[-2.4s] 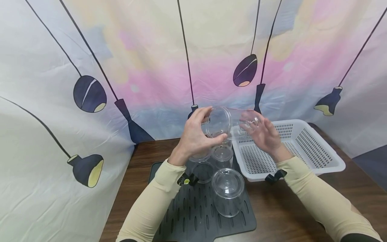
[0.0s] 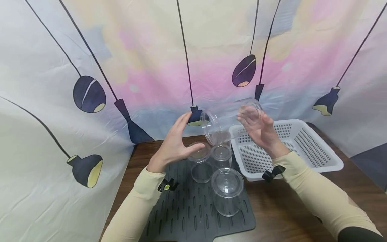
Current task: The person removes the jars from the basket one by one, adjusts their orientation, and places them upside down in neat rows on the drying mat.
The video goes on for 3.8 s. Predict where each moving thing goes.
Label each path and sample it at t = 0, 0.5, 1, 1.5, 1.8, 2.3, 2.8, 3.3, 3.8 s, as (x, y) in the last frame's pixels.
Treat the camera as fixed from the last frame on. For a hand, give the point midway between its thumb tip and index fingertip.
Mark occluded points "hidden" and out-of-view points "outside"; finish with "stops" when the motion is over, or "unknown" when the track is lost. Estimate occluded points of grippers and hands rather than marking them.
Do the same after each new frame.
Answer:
large clear plastic jar: (232, 122) (222, 131) (212, 140) (207, 150) (206, 153) (204, 158) (203, 162) (202, 165) (198, 170)
left hand: (194, 128) (180, 141) (172, 153) (171, 162) (172, 165) (172, 170) (173, 173) (173, 177) (172, 179)
right hand: (247, 110) (238, 115) (231, 121) (221, 128) (217, 132) (209, 142) (206, 148) (201, 156) (196, 164)

